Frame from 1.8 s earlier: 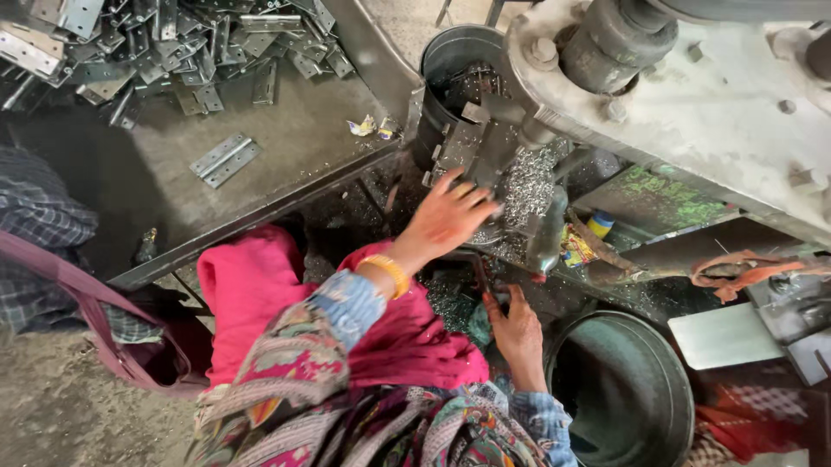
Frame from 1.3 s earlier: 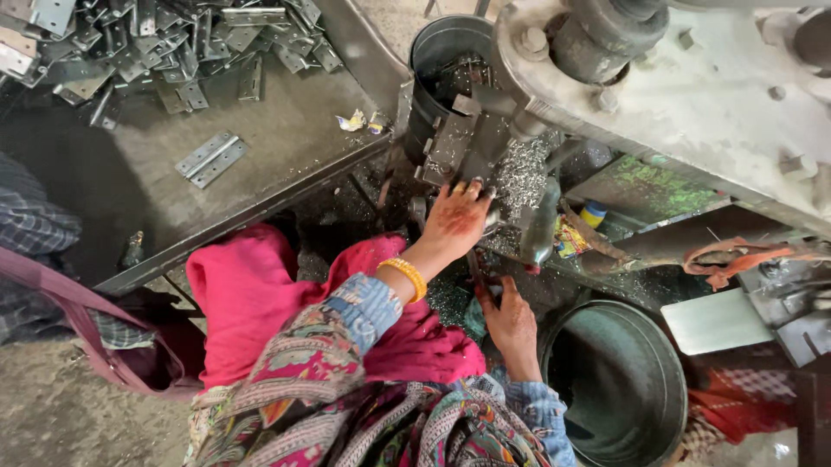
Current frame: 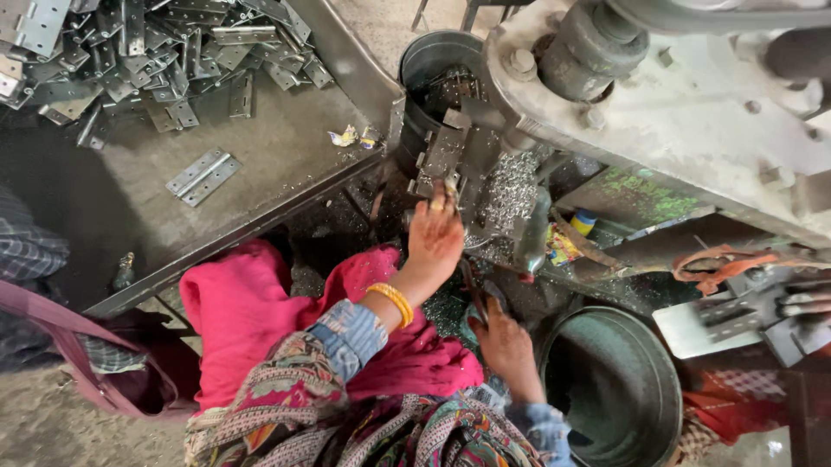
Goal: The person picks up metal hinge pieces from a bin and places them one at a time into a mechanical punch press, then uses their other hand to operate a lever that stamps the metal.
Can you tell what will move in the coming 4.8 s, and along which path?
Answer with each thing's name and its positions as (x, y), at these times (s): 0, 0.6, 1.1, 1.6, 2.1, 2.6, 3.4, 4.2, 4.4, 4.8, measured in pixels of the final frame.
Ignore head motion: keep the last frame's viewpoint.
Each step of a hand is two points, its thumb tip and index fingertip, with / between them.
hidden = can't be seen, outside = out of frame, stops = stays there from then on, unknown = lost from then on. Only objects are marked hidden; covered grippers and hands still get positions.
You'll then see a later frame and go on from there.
bent metal press lever: (471, 285) (465, 288) (466, 284) (457, 286) (453, 291) (452, 289) (463, 276) (476, 291) (469, 282) (466, 294)
steel hinge: (462, 192) (465, 188) (465, 187) (463, 163) (463, 156) (462, 143) hidden hidden hidden hidden
steel hinge: (203, 176) (203, 176) (203, 176) (203, 176) (203, 176) (203, 176) (199, 173) (472, 205) (467, 193) (476, 154)
left hand: (456, 223)/(455, 191) (457, 213)/(453, 202) (456, 213)/(452, 203) (439, 191)/(437, 170) (420, 168)/(435, 156) (431, 177)/(434, 167) (222, 186)/(191, 179) (468, 231)/(465, 213) (458, 224)/(459, 199) (462, 207)/(461, 191)
right hand: (473, 318)/(492, 294) (467, 316)/(480, 317) (465, 316)/(475, 318) (465, 312)/(466, 321) (456, 318)/(464, 322) (450, 321)/(463, 330) (472, 317)/(490, 320) (468, 314)/(490, 298) (467, 314)/(491, 296) (461, 324)/(478, 329)

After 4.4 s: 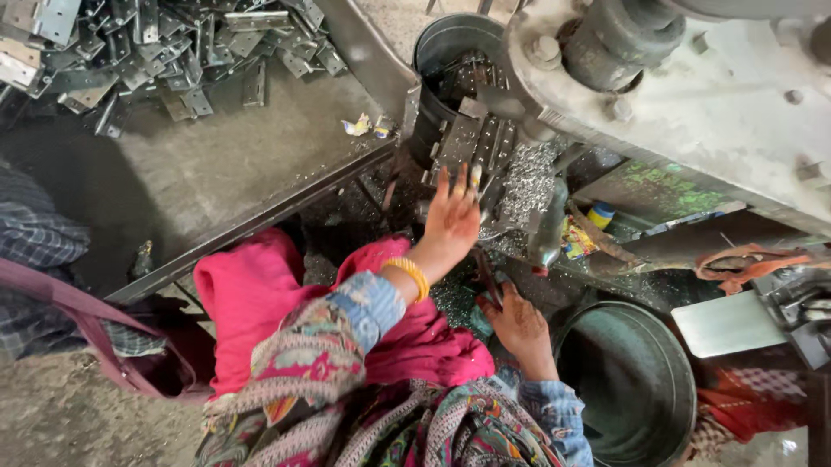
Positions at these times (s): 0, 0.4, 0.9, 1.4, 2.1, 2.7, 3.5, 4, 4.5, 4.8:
steel hinge: (486, 179) (497, 139) (497, 136) (502, 136) (496, 149) (486, 205) (476, 192) (480, 175) (479, 164) (483, 158)
left hand: (474, 211)/(476, 186) (479, 194)/(478, 178) (473, 201)/(472, 196) (458, 170)/(466, 146) (457, 157)/(462, 138) (470, 239)/(472, 210) (469, 217)/(467, 194) (468, 200)/(467, 186) (446, 161)/(459, 143) (445, 162)/(451, 142)
right hand: (481, 301)/(506, 284) (475, 311)/(492, 317) (473, 312)/(484, 315) (473, 311)/(483, 316) (486, 306)/(497, 307) (488, 298)/(515, 283) (481, 300)/(505, 282) (477, 306)/(485, 308) (477, 312)/(487, 315) (473, 313)/(486, 318)

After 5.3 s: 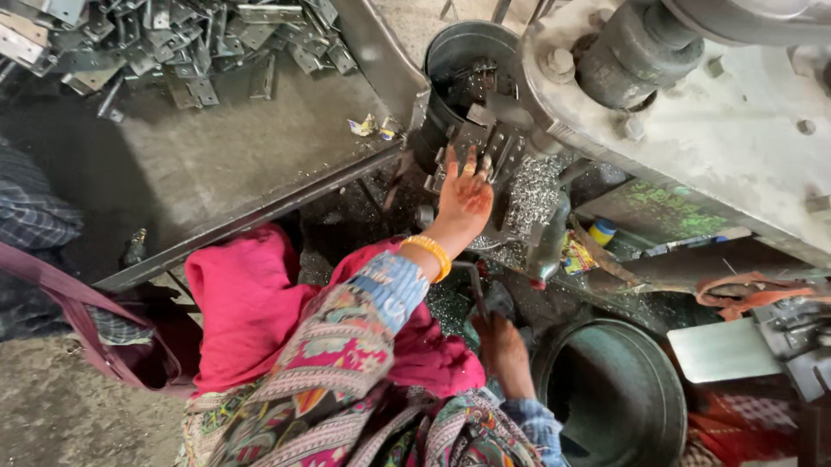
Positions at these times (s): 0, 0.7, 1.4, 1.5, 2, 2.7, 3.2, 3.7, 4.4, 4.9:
bent metal press lever: (475, 283) (498, 267) (509, 263) (509, 265) (490, 254) (497, 257) (503, 244) (486, 287) (481, 281) (481, 274)
steel hinge: (262, 77) (262, 77) (275, 67) (284, 97) (352, 155) (509, 209) (509, 197) (506, 180) (513, 149) (509, 143)
left hand: (466, 164)/(455, 139) (353, 138)/(347, 113) (275, 83)/(267, 71) (274, 106)/(262, 88) (354, 175)/(338, 146) (494, 219)/(493, 196) (490, 203)/(484, 176) (490, 216)/(483, 210) (483, 203)/(482, 189) (463, 156)/(466, 138)
right hand: (474, 319)/(486, 330) (522, 289)/(540, 279) (553, 260)/(558, 262) (550, 259)/(556, 260) (482, 269)/(506, 251) (506, 246)/(524, 218) (523, 255)/(543, 235) (487, 326)/(505, 314) (482, 316)/(494, 325) (482, 311)/(492, 319)

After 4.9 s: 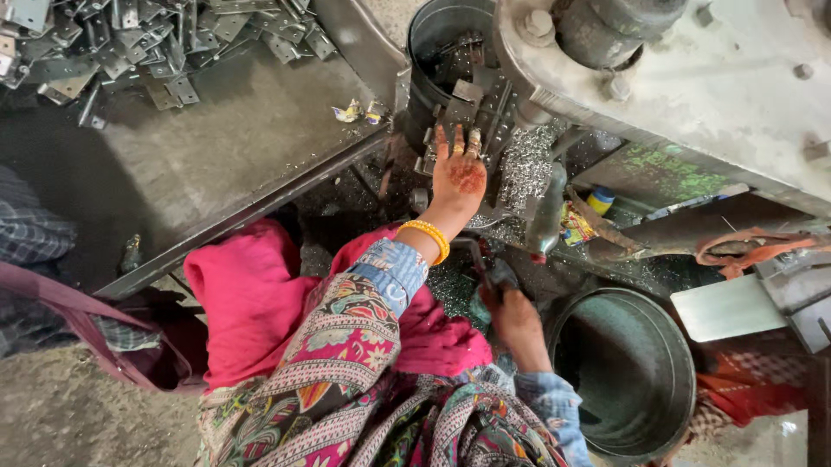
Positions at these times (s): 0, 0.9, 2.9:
steel hinge: (488, 125) (482, 172) (484, 167)
left hand: (446, 142)/(447, 123) (470, 203)/(473, 173) (473, 191)/(471, 175)
right hand: (480, 297)/(491, 303) (490, 293)/(509, 288) (485, 299)/(494, 299)

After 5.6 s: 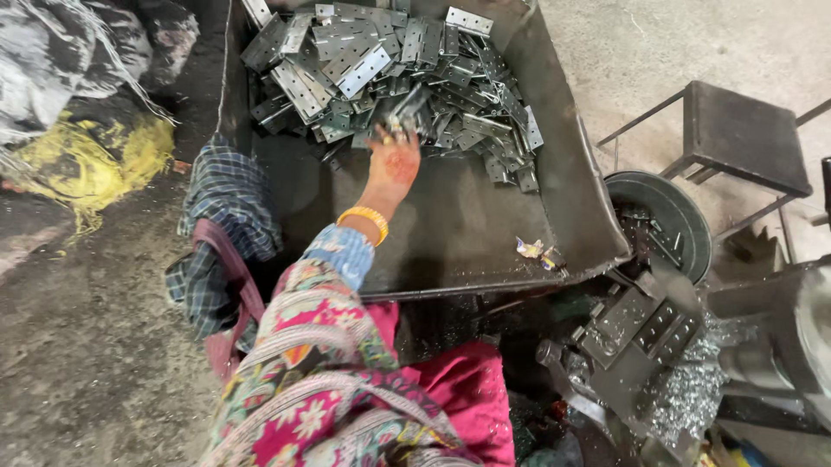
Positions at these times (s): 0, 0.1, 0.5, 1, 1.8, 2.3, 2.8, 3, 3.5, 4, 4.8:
bent metal press lever: hidden hidden (622, 441) (619, 450) (596, 461) (572, 445) (563, 446) (568, 436) (565, 444) (563, 448) outside
bunch of steel hinges: (396, 110) (394, 135) (407, 227) (409, 244) (420, 248) stops
steel hinge: hidden hidden hidden (432, 219) (629, 351) (650, 336) (672, 332) (656, 316) (657, 309) (666, 318) (651, 371)
left hand: (402, 153)/(404, 126) (397, 179)/(401, 153) (427, 258)/(417, 231) (440, 245)/(425, 214) (617, 375)/(632, 345) (626, 374)/(621, 352) (632, 364)/(637, 338) (603, 322)/(613, 301) (604, 309)/(606, 284) (622, 308)/(623, 281) (662, 380)/(692, 369)

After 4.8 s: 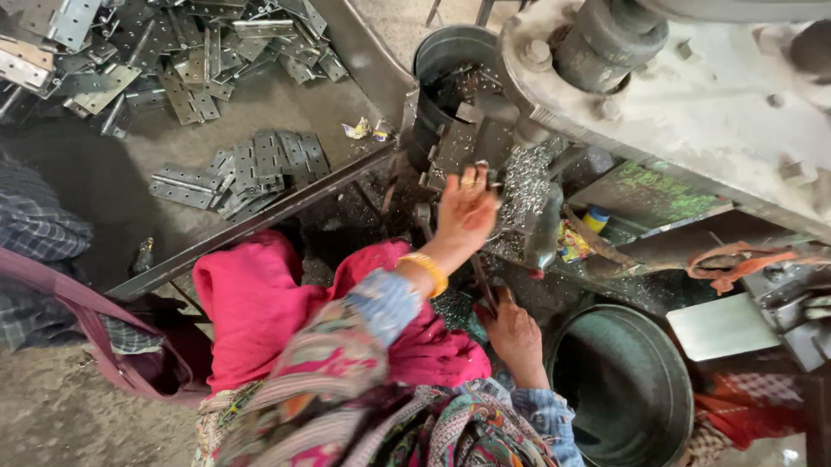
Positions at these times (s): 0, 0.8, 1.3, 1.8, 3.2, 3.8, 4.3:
steel hinge: (486, 182) (479, 164) (486, 147) (498, 144) hidden hidden hidden
steel hinge: hidden hidden hidden hidden (487, 159) (493, 139) (484, 151)
left hand: (494, 185)/(512, 164) (447, 168)/(449, 145) (452, 157)/(450, 135) (488, 174)/(493, 163) (476, 214)/(466, 199) (445, 167)/(441, 141) (448, 162)/(439, 141)
right hand: (477, 304)/(499, 291) (469, 318)/(478, 318) (465, 314)/(476, 318) (467, 317)/(478, 323) (479, 310)/(492, 303) (466, 314)/(479, 317) (474, 313)/(485, 320)

